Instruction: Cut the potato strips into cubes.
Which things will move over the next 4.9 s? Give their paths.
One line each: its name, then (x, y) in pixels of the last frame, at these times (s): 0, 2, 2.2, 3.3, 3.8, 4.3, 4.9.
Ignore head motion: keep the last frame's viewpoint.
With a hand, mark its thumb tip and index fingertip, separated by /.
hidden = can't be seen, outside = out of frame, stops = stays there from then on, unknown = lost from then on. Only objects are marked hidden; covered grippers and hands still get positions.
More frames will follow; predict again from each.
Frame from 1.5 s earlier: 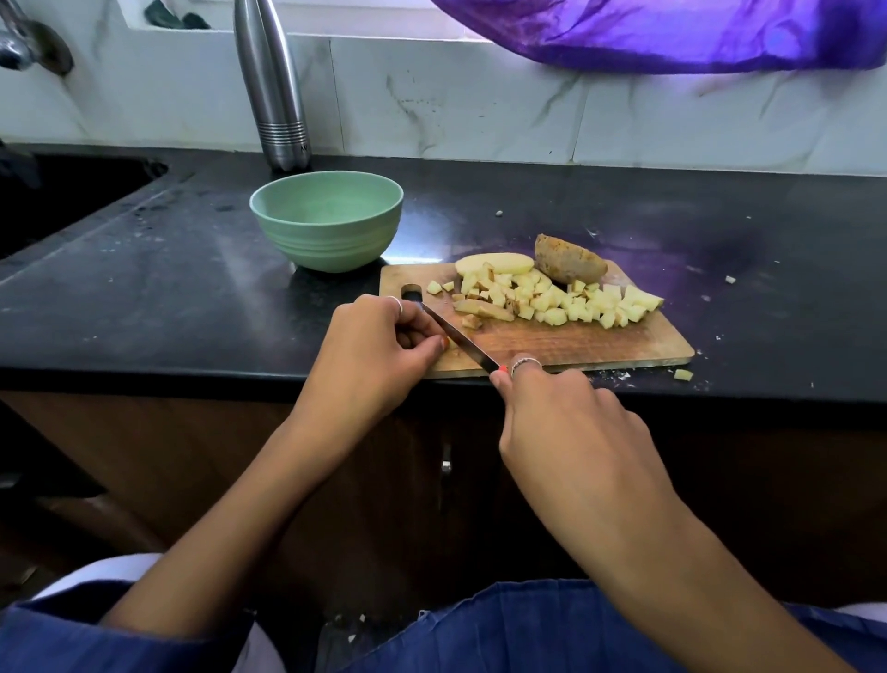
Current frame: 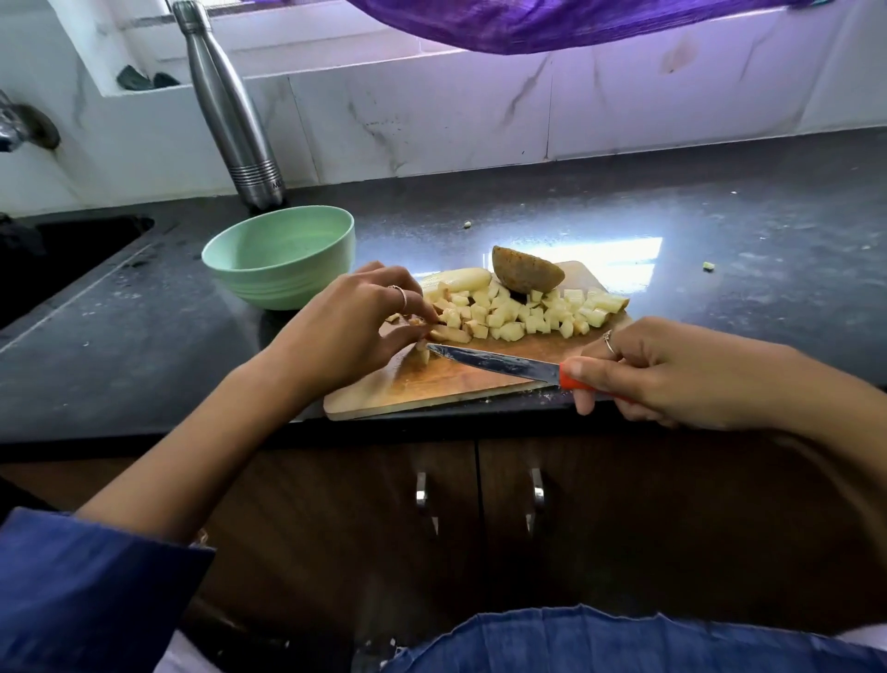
knife with red-orange handle: (534, 370) (444, 371) (448, 372) (447, 388) (429, 407) (412, 391) (413, 417)
thin potato strip: (446, 334) (407, 357) (408, 359) (398, 364) (385, 372) (384, 374) (375, 378)
left hand: (434, 331)/(444, 319) (407, 350)/(398, 358) (406, 349)/(401, 355) (404, 355)/(400, 346) (388, 360)/(388, 350) (391, 359)/(389, 349) (378, 357)/(380, 348)
right hand: (556, 357)/(577, 414) (466, 420)/(437, 363) (467, 415)/(433, 344) (474, 405)/(441, 354) (437, 426)/(420, 373) (437, 417)/(410, 360) (428, 418)/(407, 363)

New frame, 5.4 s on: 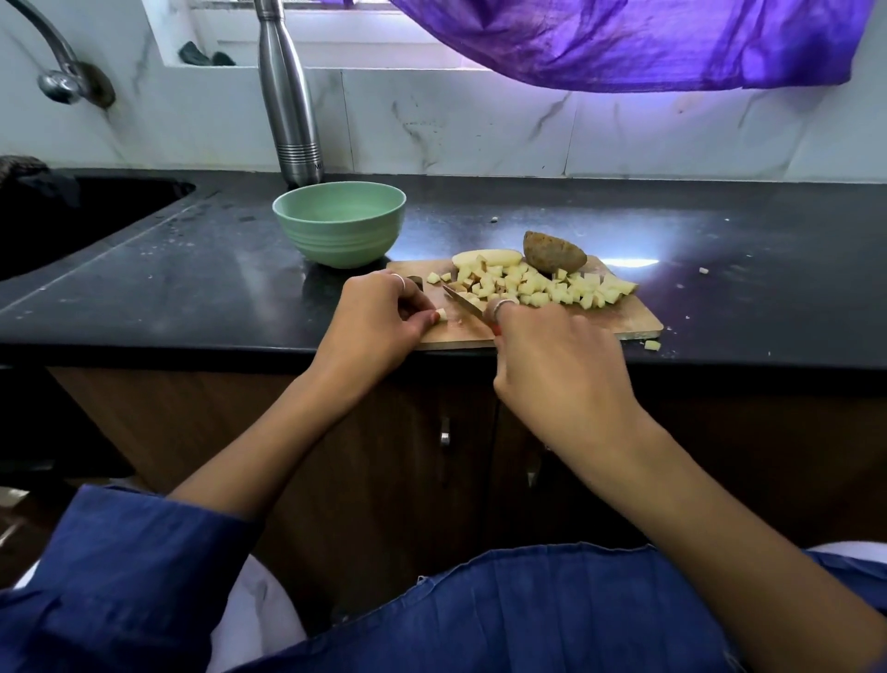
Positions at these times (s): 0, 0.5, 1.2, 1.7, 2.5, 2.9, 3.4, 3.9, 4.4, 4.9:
knife with red-orange handle: (478, 312) (471, 330) (514, 337) (547, 330) (568, 327) (563, 320) (530, 288) (558, 308) (553, 294) (507, 340)
thick potato slice: (486, 258) (486, 258) (486, 258) (486, 258) (503, 259) (488, 255) (472, 205) (466, 303) stops
left hand: (439, 307)/(432, 302) (434, 305)/(437, 300) (441, 307)/(440, 302) (442, 274)/(465, 271) (506, 264)/(502, 255) (504, 258)/(503, 243) (469, 208)/(480, 183) (459, 307)/(467, 296) (467, 331)/(451, 288) (488, 327)/(456, 281)
right hand: (499, 331)/(482, 295) (482, 340)/(464, 299) (532, 331)/(513, 323) (571, 334)/(576, 336) (589, 327)/(577, 318) (583, 318)/(568, 302) (553, 278)/(547, 266) (576, 299)/(573, 294) (568, 311)/(565, 301) (512, 375)/(498, 312)

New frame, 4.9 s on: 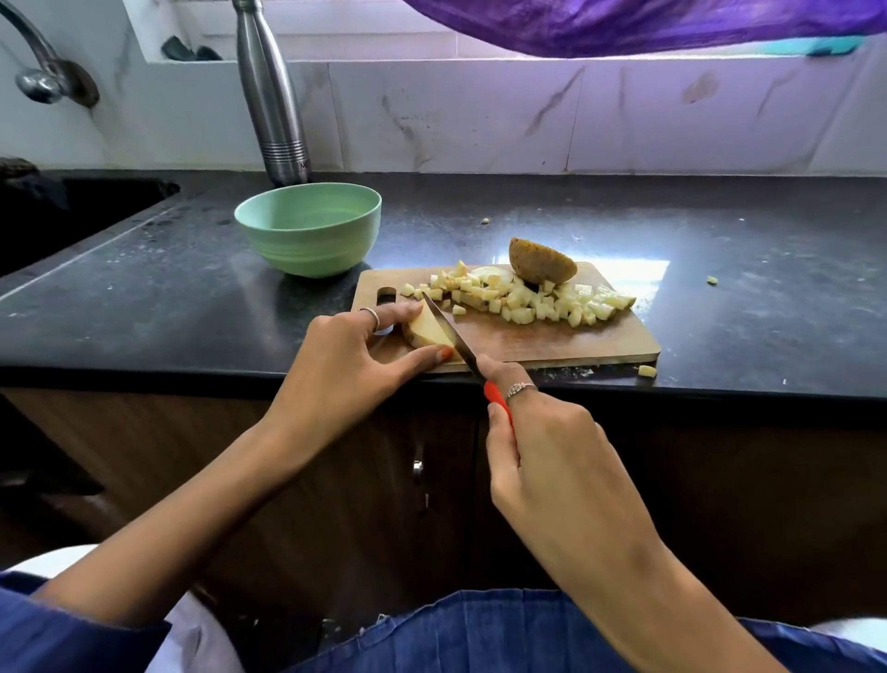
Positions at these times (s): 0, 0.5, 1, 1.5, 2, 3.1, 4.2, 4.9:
knife with red-orange handle: (475, 369) (469, 363) (425, 316) (438, 336) (468, 337) (448, 361) (428, 330) (478, 330)
left hand: (455, 353)/(427, 296) (448, 349)/(420, 298) (444, 347)/(422, 302) (445, 348)/(417, 299) (432, 346)/(416, 301) (433, 346)/(412, 311) (420, 345)/(412, 317) (419, 338)/(413, 317)
right hand: (479, 410)/(465, 336) (473, 390)/(452, 340) (454, 374)/(431, 312) (473, 389)/(433, 306) (472, 347)/(453, 292) (459, 369)/(451, 352) (433, 380)/(441, 366) (498, 367)/(504, 361)

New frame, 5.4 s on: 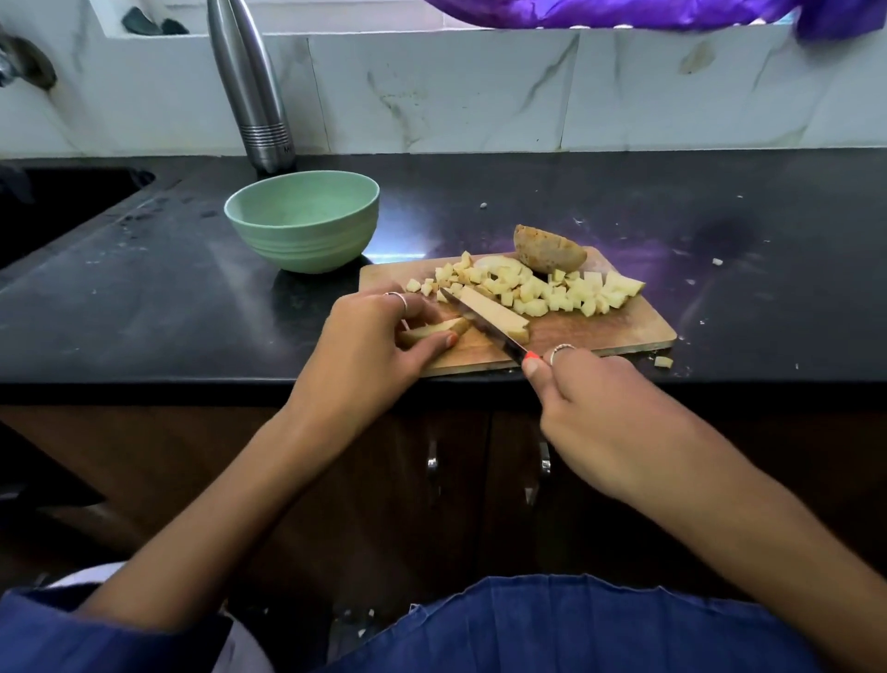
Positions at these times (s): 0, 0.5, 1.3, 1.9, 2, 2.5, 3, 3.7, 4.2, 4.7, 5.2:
knife with red-orange handle: (510, 346) (503, 354) (473, 356) (482, 343) (472, 352) (453, 336) (470, 354) (458, 336) (457, 348) (456, 329) (453, 351)
left hand: (454, 333)/(443, 320) (455, 330)/(444, 318) (443, 333)/(428, 321) (437, 335)/(423, 315) (434, 335)/(424, 314) (433, 338)/(427, 318) (436, 336)/(427, 323) (436, 339)/(429, 327) (432, 335)/(424, 332) stops
right hand: (516, 356)/(541, 406) (513, 374)/(527, 389) (489, 382)/(501, 363) (496, 358)/(504, 360) (489, 365)/(496, 370) (478, 361)/(480, 343) (485, 365)/(491, 371) (472, 362)/(484, 346) (469, 366)/(478, 368) (480, 361)/(482, 340) (467, 355)/(472, 360)

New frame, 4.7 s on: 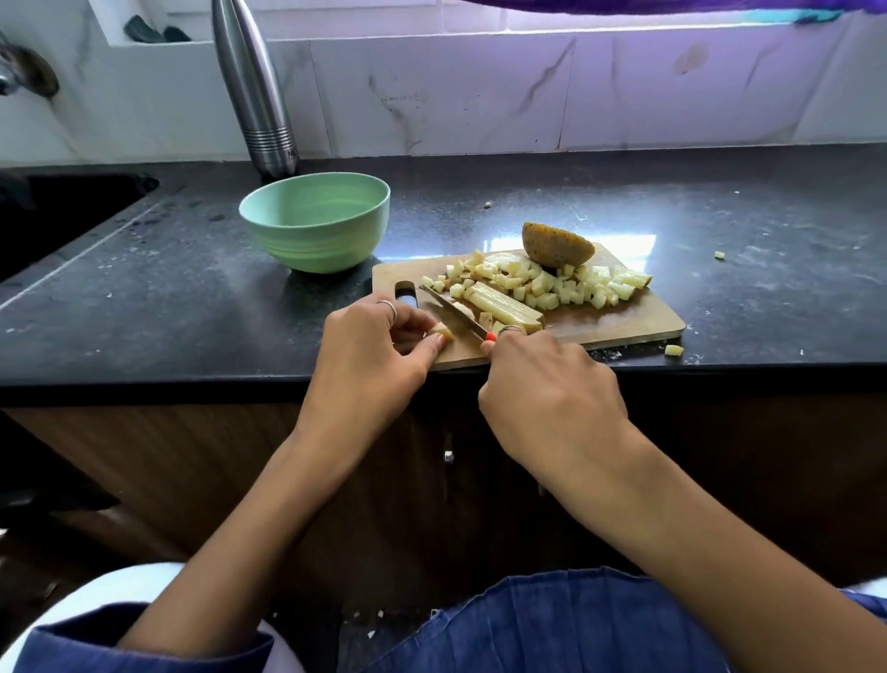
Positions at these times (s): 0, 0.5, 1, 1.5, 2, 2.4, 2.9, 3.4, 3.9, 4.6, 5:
knife with red-orange handle: (473, 323) (473, 344) (474, 325) (469, 340) (460, 334) (479, 329) (473, 338) (472, 334) (468, 338) (480, 331) (529, 345)
left hand: (445, 335)/(440, 326) (445, 333)/(438, 324) (436, 333)/(436, 325) (438, 331)/(435, 326) (439, 330)/(437, 325) (440, 328)/(438, 325) (439, 327)/(440, 324) (441, 328)/(440, 326) (442, 329)/(443, 326) (441, 323)/(440, 319) (435, 308)/(451, 299)
right hand: (498, 353)/(496, 334) (488, 347)/(490, 353) (489, 346)/(497, 341) (485, 357)/(488, 358) (478, 371)/(483, 352) (496, 358)/(509, 347) (483, 364)/(495, 377) (482, 361)/(497, 375) (477, 361)/(486, 373) (501, 347)/(524, 378) (532, 340)/(573, 373)

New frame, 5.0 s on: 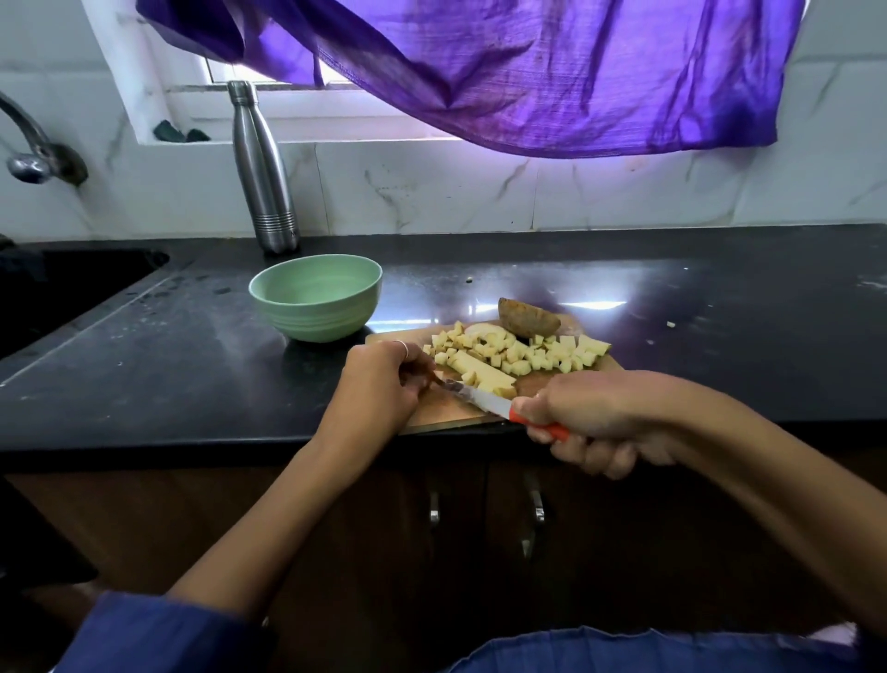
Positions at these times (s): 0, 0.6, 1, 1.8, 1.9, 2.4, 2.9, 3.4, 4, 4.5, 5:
knife with red-orange handle: (503, 408) (576, 373) (593, 363) (599, 385) (580, 404) (524, 401) (501, 381) (518, 399) (477, 405) (486, 402) (456, 401)
thick potato strip: (480, 375) (480, 375) (480, 372) (489, 316) (458, 303) (402, 364) (420, 390) (426, 397) (424, 400) (421, 401) (416, 404)
left hand: (422, 374)/(436, 366) (467, 369)/(489, 356) (470, 371)/(489, 355) (482, 317)/(486, 310) (452, 307)/(452, 298) (398, 375)/(393, 357) (423, 399)/(418, 376) (430, 405)/(426, 386) (429, 405)/(422, 397) stops
right hand: (507, 403)/(541, 433) (578, 369)/(601, 414) (593, 357)/(616, 404) (606, 385)/(641, 436) (584, 401)/(623, 454) (529, 395)/(563, 445) (529, 420)/(497, 385) (530, 418)/(503, 386) (518, 487)/(490, 415) (502, 420)/(477, 374) (493, 472)/(465, 407)

